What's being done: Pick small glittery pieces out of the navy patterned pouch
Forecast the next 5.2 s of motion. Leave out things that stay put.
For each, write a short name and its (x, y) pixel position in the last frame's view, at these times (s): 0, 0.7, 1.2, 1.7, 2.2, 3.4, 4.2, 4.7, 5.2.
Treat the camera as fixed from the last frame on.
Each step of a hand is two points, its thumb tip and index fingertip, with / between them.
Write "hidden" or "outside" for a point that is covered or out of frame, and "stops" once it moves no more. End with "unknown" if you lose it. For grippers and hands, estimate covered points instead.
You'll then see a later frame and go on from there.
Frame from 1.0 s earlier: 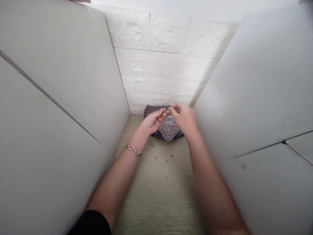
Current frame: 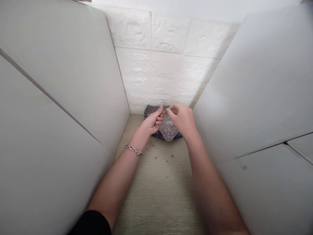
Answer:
right hand: (169, 110)/(168, 112) (168, 110)/(168, 112) (167, 110)/(168, 113) (166, 111)/(163, 113) (166, 112)/(165, 114) (179, 100)/(175, 102) (170, 112)/(169, 113) stops

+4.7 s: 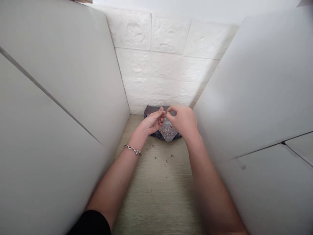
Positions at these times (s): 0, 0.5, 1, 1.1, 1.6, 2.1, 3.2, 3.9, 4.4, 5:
left hand: (163, 107)/(165, 113) (162, 108)/(164, 115) (164, 107)/(165, 116) (164, 108)/(166, 116) (167, 109)/(164, 118) (166, 104)/(166, 114) (177, 117)/(176, 120) unknown
right hand: (169, 113)/(168, 114) (169, 113)/(168, 114) (170, 113)/(168, 115) (169, 113)/(167, 115) (166, 115)/(164, 117) (171, 116)/(173, 121) (205, 90)/(190, 89) (195, 91)/(185, 92) (194, 95)/(187, 91) (173, 108)/(169, 109)

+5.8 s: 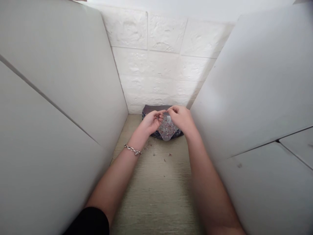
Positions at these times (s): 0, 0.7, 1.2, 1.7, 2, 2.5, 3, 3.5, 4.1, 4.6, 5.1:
left hand: (162, 114)/(166, 110) (161, 107)/(164, 112) (162, 107)/(164, 114) (164, 107)/(164, 115) (163, 107)/(164, 115) (164, 107)/(164, 115) (166, 109)/(162, 119) (164, 108)/(160, 117) (163, 108)/(161, 115) (161, 114)/(160, 113) (161, 112)/(161, 114)
right hand: (170, 110)/(166, 113) (171, 110)/(173, 117) (169, 110)/(170, 117) (168, 112)/(170, 118) (169, 112)/(170, 118) (167, 113)/(169, 119) (167, 114)/(165, 120) (164, 114)/(161, 119) (167, 114)/(165, 117) (177, 104)/(177, 106) (171, 109)/(169, 112)

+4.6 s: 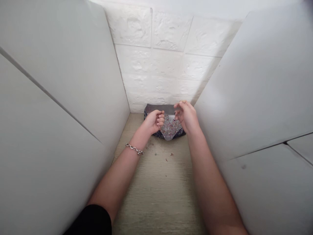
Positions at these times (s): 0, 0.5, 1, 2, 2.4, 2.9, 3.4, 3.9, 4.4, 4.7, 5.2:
right hand: (180, 104)/(179, 106) (173, 109)/(172, 111) (171, 111)/(170, 112) (172, 110)/(171, 111) (173, 111)/(171, 112) (175, 109)/(172, 110) (175, 108)/(173, 108) (172, 108)/(172, 108) stops

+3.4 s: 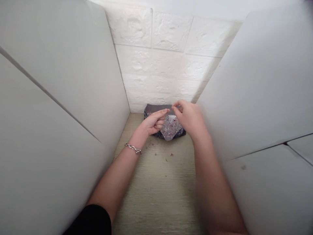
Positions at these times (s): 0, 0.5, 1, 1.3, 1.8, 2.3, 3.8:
right hand: (175, 108)/(173, 108) (172, 108)/(172, 109) (171, 109)/(172, 110) (172, 108)/(172, 109) (172, 109)/(172, 110) (172, 110)/(172, 111) (169, 113)/(169, 117)

